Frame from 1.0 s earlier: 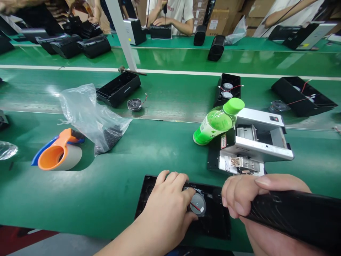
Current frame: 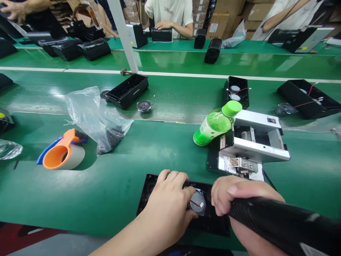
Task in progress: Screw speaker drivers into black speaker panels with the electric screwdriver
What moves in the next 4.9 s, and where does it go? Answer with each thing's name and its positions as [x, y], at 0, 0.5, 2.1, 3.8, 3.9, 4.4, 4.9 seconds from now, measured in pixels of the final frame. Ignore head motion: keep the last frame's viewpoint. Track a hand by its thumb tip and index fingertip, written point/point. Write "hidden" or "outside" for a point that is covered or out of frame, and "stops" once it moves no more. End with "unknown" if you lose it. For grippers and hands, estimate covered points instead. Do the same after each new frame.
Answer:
black electric screwdriver: [282, 225] [277, 232] outside hidden hidden hidden hidden
left hand: [195, 215]/[194, 198] [198, 213]/[193, 197] [197, 214]/[194, 197] [193, 214]/[197, 196] [193, 212]/[196, 204] [195, 227]/[190, 220] [198, 233]/[191, 215]
right hand: outside/[235, 196] outside/[226, 199] [320, 246]/outside unknown

